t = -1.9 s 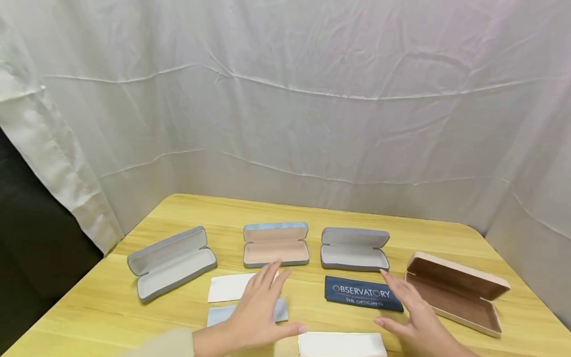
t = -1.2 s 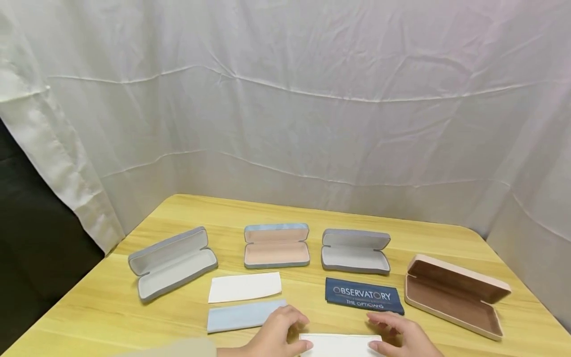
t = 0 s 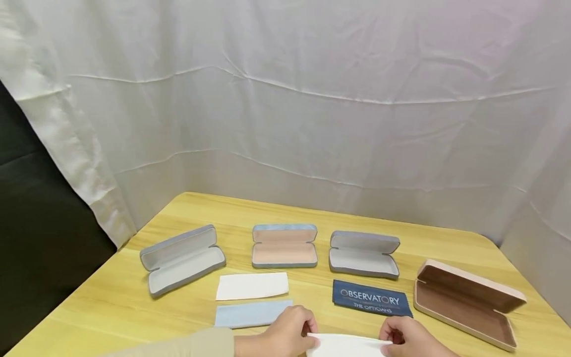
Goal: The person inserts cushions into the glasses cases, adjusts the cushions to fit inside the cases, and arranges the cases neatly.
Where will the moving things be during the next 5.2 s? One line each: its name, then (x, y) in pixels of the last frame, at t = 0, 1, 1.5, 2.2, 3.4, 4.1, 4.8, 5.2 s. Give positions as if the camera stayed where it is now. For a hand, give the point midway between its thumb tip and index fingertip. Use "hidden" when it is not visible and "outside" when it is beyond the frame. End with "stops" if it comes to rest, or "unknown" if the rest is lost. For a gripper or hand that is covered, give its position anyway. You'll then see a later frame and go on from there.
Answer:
white folded cloth: (349, 346) (316, 298) (281, 283) (243, 272) (192, 263) (188, 268) stops
left hand: (319, 341) (282, 295) (250, 283) (214, 276) (163, 273) (157, 278) stops
right hand: (384, 346) (350, 294) (316, 276) (277, 261) (230, 249) (222, 251) stops

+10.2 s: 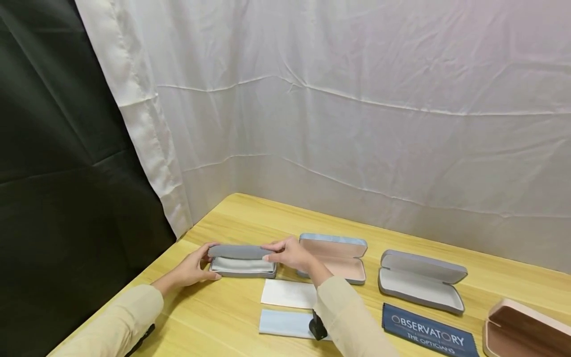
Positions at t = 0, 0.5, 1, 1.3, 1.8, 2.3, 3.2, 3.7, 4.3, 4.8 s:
left hand: (223, 258) (223, 260) (223, 261) (224, 262) (224, 260) (236, 251) (267, 280) (275, 311) (275, 321) (278, 325)
right hand: (262, 254) (262, 259) (262, 261) (263, 260) (269, 256) (279, 254) (309, 280) (325, 313) (332, 326) (333, 327)

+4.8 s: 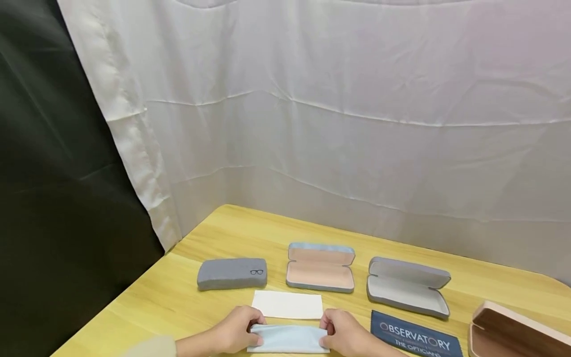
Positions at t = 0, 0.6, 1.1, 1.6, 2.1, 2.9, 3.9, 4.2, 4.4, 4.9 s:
light blue folded cloth: (288, 339) (291, 329) (302, 303) (312, 282) (320, 272) (321, 271) (320, 275) stops
left hand: (267, 336) (267, 322) (277, 298) (288, 277) (294, 268) (295, 265) (297, 269) (295, 271) (295, 270) (294, 262)
right hand: (322, 336) (328, 334) (337, 302) (348, 283) (352, 272) (352, 272) (350, 275) (349, 275) (350, 275) (354, 267)

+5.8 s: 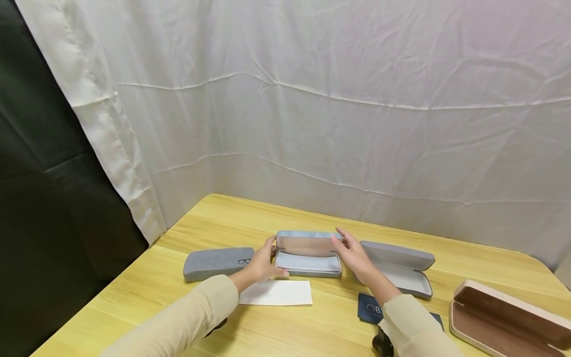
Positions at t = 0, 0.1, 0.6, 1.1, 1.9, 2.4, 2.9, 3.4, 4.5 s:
right hand: (335, 231) (334, 230) (328, 230) (325, 234) (322, 239) (321, 240) (321, 248) (320, 257) (319, 263)

